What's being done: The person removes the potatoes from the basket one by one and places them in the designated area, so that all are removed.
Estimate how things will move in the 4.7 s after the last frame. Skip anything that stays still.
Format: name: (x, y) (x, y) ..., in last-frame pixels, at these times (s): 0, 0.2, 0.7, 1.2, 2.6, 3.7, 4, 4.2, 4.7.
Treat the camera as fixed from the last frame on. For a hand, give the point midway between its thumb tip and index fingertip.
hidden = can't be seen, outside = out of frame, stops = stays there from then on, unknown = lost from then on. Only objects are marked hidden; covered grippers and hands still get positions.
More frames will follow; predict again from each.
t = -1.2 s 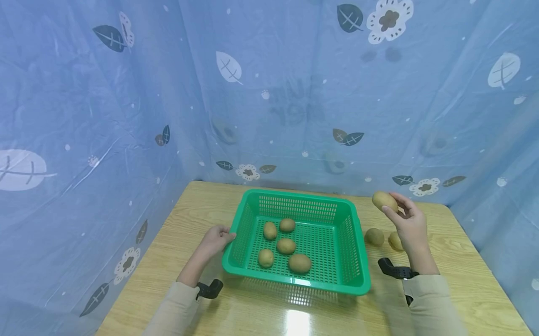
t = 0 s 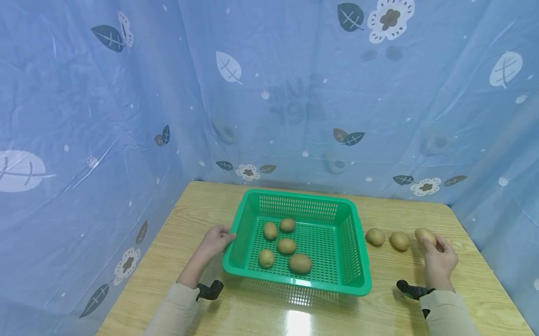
right hand: (434, 236) (434, 239) (431, 241) (432, 242) (434, 217) (347, 193) (326, 199) (311, 210) (294, 237)

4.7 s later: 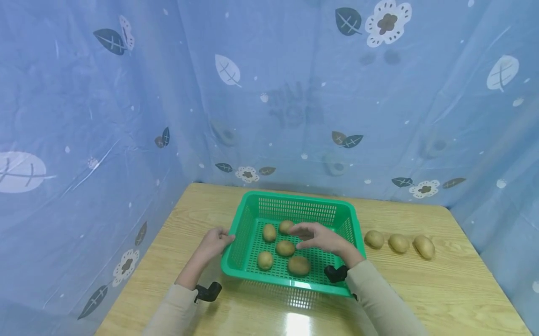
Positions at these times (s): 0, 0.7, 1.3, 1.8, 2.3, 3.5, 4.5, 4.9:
large brown potato: (299, 265) (299, 265) (299, 265) (298, 266) (298, 267) (294, 238) (307, 208) (328, 199)
right hand: (293, 239) (298, 259) (297, 265) (298, 268) (299, 270) (294, 239) (308, 207) (333, 198)

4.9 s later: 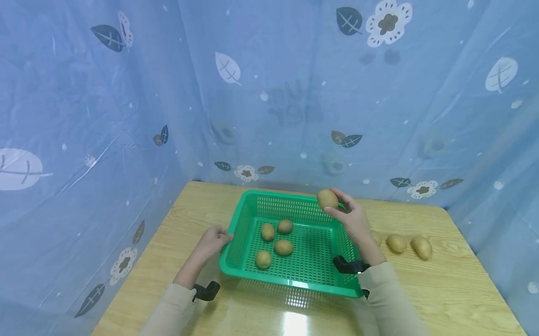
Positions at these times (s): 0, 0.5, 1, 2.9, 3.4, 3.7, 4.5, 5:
large brown potato: (328, 199) (367, 204) (393, 216) hidden hidden hidden (447, 255) (447, 255)
right hand: (332, 198) (371, 201) (399, 213) unknown

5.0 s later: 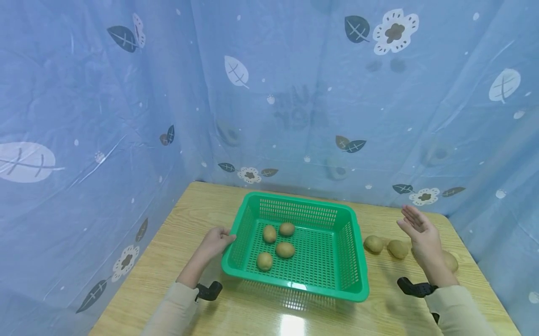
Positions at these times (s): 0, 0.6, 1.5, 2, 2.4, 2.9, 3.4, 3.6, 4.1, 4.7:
right hand: (407, 213) (360, 196) (300, 200) (289, 215) (285, 228) (284, 238) (283, 246) stops

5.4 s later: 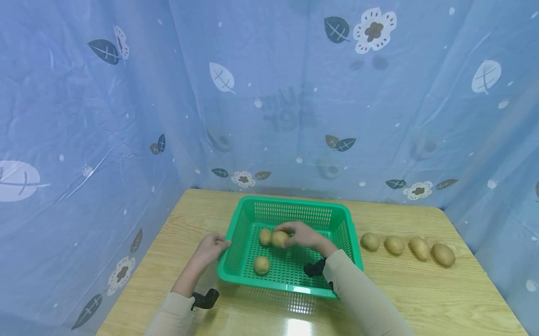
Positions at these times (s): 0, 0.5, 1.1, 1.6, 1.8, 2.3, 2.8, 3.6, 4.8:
oval yellow potato: (280, 239) (286, 220) (295, 206) (314, 199) (330, 200) (370, 217) (381, 244) (372, 264) (372, 264)
right hand: (279, 239) (284, 220) (293, 206) (316, 200) (332, 199) (372, 215) (384, 241) (375, 262) (383, 252)

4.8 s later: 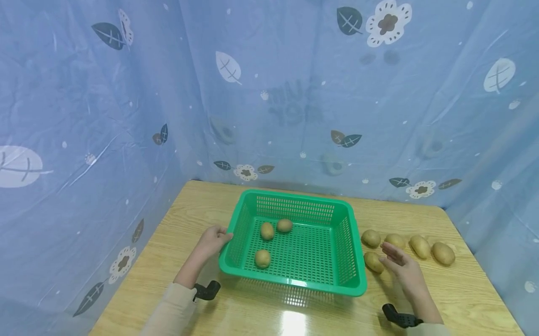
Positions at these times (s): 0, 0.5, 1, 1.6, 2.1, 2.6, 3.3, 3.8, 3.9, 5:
right hand: (385, 250) (387, 233) (376, 213) (339, 203) (310, 201) (293, 200) (285, 215) (283, 220) stops

